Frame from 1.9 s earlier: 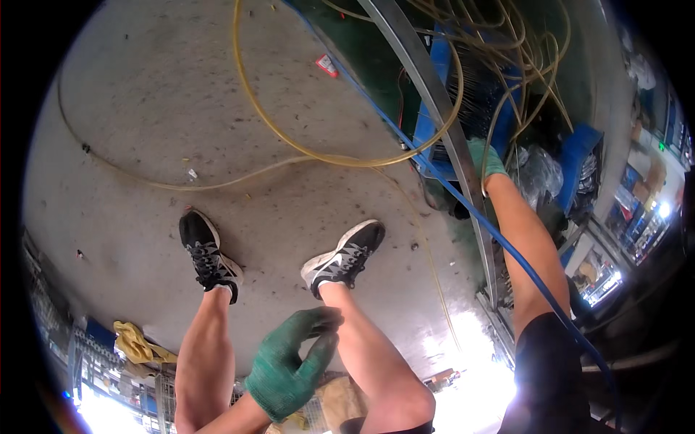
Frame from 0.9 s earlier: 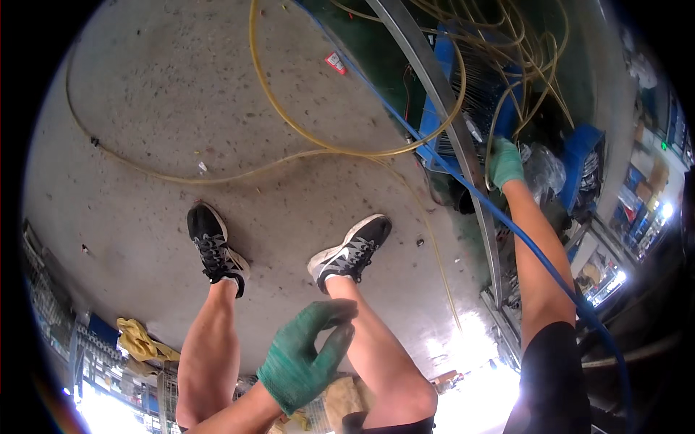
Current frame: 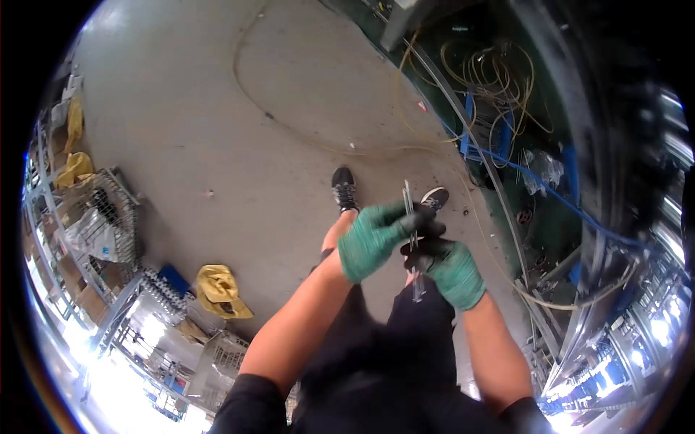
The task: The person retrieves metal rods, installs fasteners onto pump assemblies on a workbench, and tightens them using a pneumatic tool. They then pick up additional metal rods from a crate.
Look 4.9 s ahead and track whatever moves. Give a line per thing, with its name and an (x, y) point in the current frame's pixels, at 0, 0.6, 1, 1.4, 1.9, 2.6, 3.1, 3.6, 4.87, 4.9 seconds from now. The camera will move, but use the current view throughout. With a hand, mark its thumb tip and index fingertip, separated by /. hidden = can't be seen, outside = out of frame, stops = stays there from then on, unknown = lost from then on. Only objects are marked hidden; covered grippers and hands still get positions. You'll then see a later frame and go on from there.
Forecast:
long silver threaded rod: (412, 239) (334, 331) hidden hidden hidden hidden hidden hidden hidden hidden
left hand: (419, 220)/(428, 214) (129, 196)/(333, 109) unknown
right hand: (413, 257)/(409, 248) (496, 379)/(405, 386) (663, 307)/(663, 274) unknown

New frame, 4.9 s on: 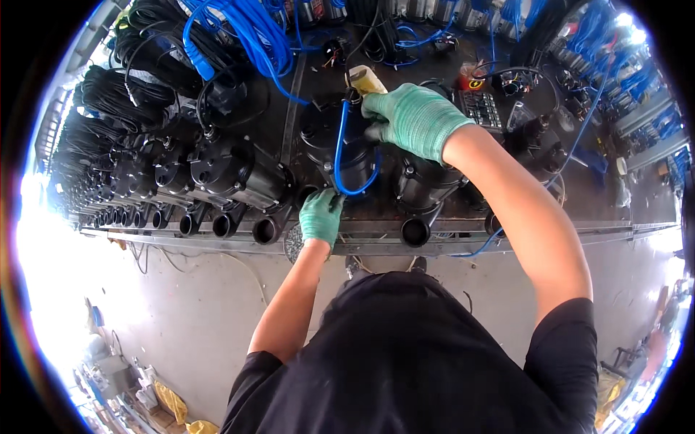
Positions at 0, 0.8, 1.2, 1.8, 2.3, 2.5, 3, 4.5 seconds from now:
orange pneumatic wrench: (518, 199) (518, 199) (534, 207) (615, 281) (554, 222) (530, 197) (522, 210) (354, 72)
left hand: (341, 198)/(335, 195) (330, 197)/(321, 192) (332, 197)/(324, 191) (324, 195)/(308, 183) (446, 230)/(435, 179) (532, 217)/(552, 165) (533, 232)/(538, 206) (337, 157)/(339, 140)
right hand: (377, 128)/(381, 115) (516, 202)/(524, 207) (529, 203)/(529, 208) (611, 285)/(615, 264) (528, 215)/(530, 198) (487, 196)/(482, 190) (477, 200)/(478, 189) (301, 95)/(296, 79)

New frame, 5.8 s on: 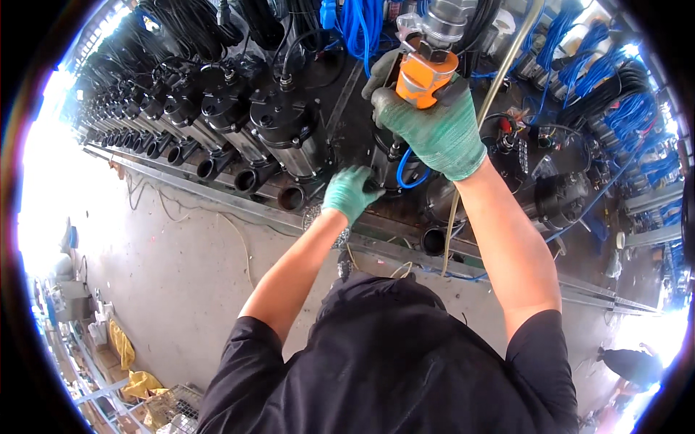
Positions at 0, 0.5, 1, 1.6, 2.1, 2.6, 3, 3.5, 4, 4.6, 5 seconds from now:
orange pneumatic wrench: (425, 76) (438, 69) (436, 65) (437, 63) (482, 50) (521, 149) (549, 225) (538, 248) (517, 246) (510, 253) (526, 327)
small metal socket wrench: hidden hidden hidden hidden (379, 183) hidden hidden hidden hidden hidden (392, 226)
left hand: (381, 191)/(368, 173) (383, 188)/(377, 187) (384, 190)/(377, 188) (384, 190)/(378, 187) (383, 190)/(377, 186) (366, 197)/(366, 186) (395, 225)/(398, 210) (371, 224)/(383, 216) (374, 225)/(379, 219) (375, 232)/(375, 221) (378, 219)/(382, 218)
right hand: (379, 99)/(377, 76) (391, 84)/(391, 71) (394, 85)/(396, 73) (393, 79)/(396, 69) (452, 44)/(438, 34) (498, 143)/(494, 112) (536, 221)/(542, 192) (514, 242)/(523, 224) (490, 246)/(498, 228) (482, 254)/(492, 235) (494, 323)/(508, 305)

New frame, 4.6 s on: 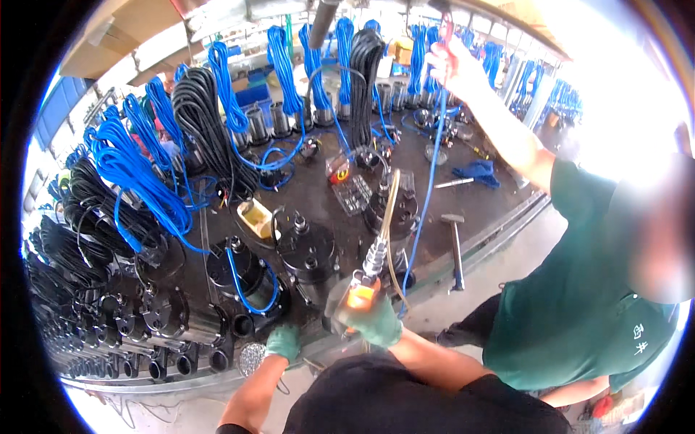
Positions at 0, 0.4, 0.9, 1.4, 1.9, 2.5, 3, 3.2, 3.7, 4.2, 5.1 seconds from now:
orange pneumatic wrench: (359, 296) (430, 329) (489, 374) (503, 363) (482, 362) (480, 298) (414, 305) (340, 309) (217, 289) (188, 255) (192, 240)
small metal socket wrench: hidden (294, 332) (294, 387) (310, 405) (327, 421) outside hidden hidden hidden hidden hidden
left hand: (300, 340)/(294, 331) (280, 336)/(283, 332) (281, 378)/(286, 376) (360, 418)/(357, 408) (319, 405)/(303, 385) outside (347, 397)/(345, 383) (314, 373)/(312, 355) (238, 347)/(244, 332) (227, 307)/(226, 294) (238, 283)/(230, 264)
right hand: (336, 316)/(333, 298) (402, 347)/(399, 327) (476, 382)/(475, 365) (498, 365)/(490, 352) (474, 367)/(467, 351) (473, 308)/(460, 295) (408, 305)/(384, 292) (327, 308)/(301, 282) (212, 288)/(194, 261) (178, 273)/(169, 260) (183, 263)/(182, 253)

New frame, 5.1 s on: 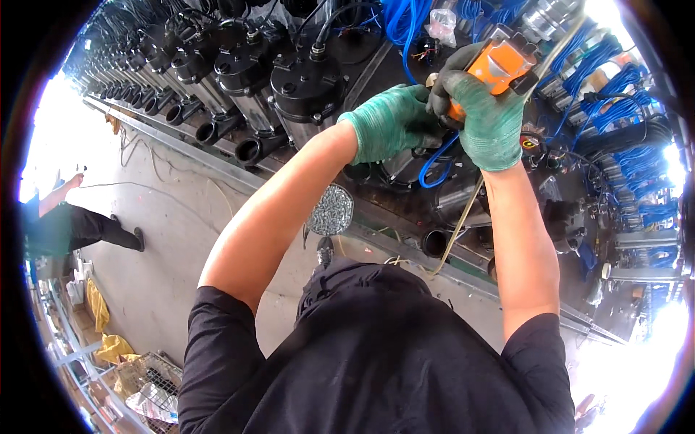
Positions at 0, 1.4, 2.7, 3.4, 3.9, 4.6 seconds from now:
orange pneumatic wrench: (491, 74) (496, 75) (493, 71) (494, 73) (505, 66) (497, 85)
left hand: (434, 144)/(445, 121) (431, 144)/(444, 130) (437, 145)/(447, 129) (433, 138)/(442, 118) (445, 134)/(452, 110) (442, 140)/(458, 117)
right hand: (449, 75)/(452, 66) (454, 74)/(460, 63) (451, 70)/(454, 62) (454, 71)/(459, 60) (466, 63)/(457, 51) (462, 91)/(451, 77)

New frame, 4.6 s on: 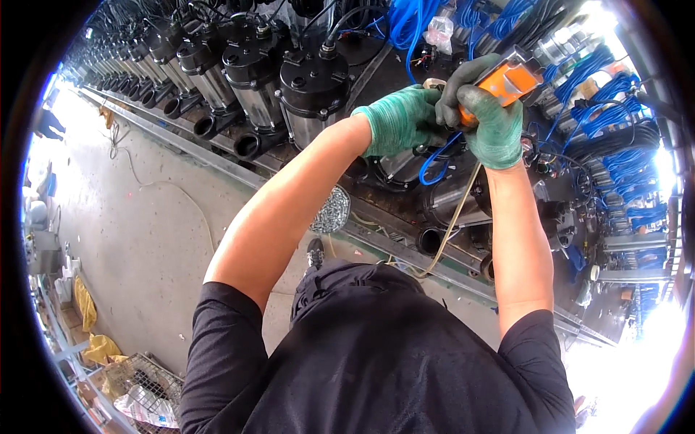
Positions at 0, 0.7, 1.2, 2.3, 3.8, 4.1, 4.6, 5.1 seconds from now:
orange pneumatic wrench: (501, 87) (500, 78) (501, 76) (549, 103) (525, 69) (534, 81) (527, 75) (521, 79)
left hand: (444, 138)/(459, 117) (449, 143)/(454, 127) (442, 143)/(453, 123) (482, 142)/(489, 118) (421, 135)/(435, 128) (462, 145)/(465, 138) (455, 133)/(454, 134) (440, 175)/(442, 170)
right hand: (469, 91)/(460, 78) (461, 76)/(464, 66) (461, 74)/(464, 65) (522, 98)/(520, 86) (515, 75)/(510, 64) (519, 85)/(513, 82) (511, 83)/(510, 68) (504, 84)/(505, 72)

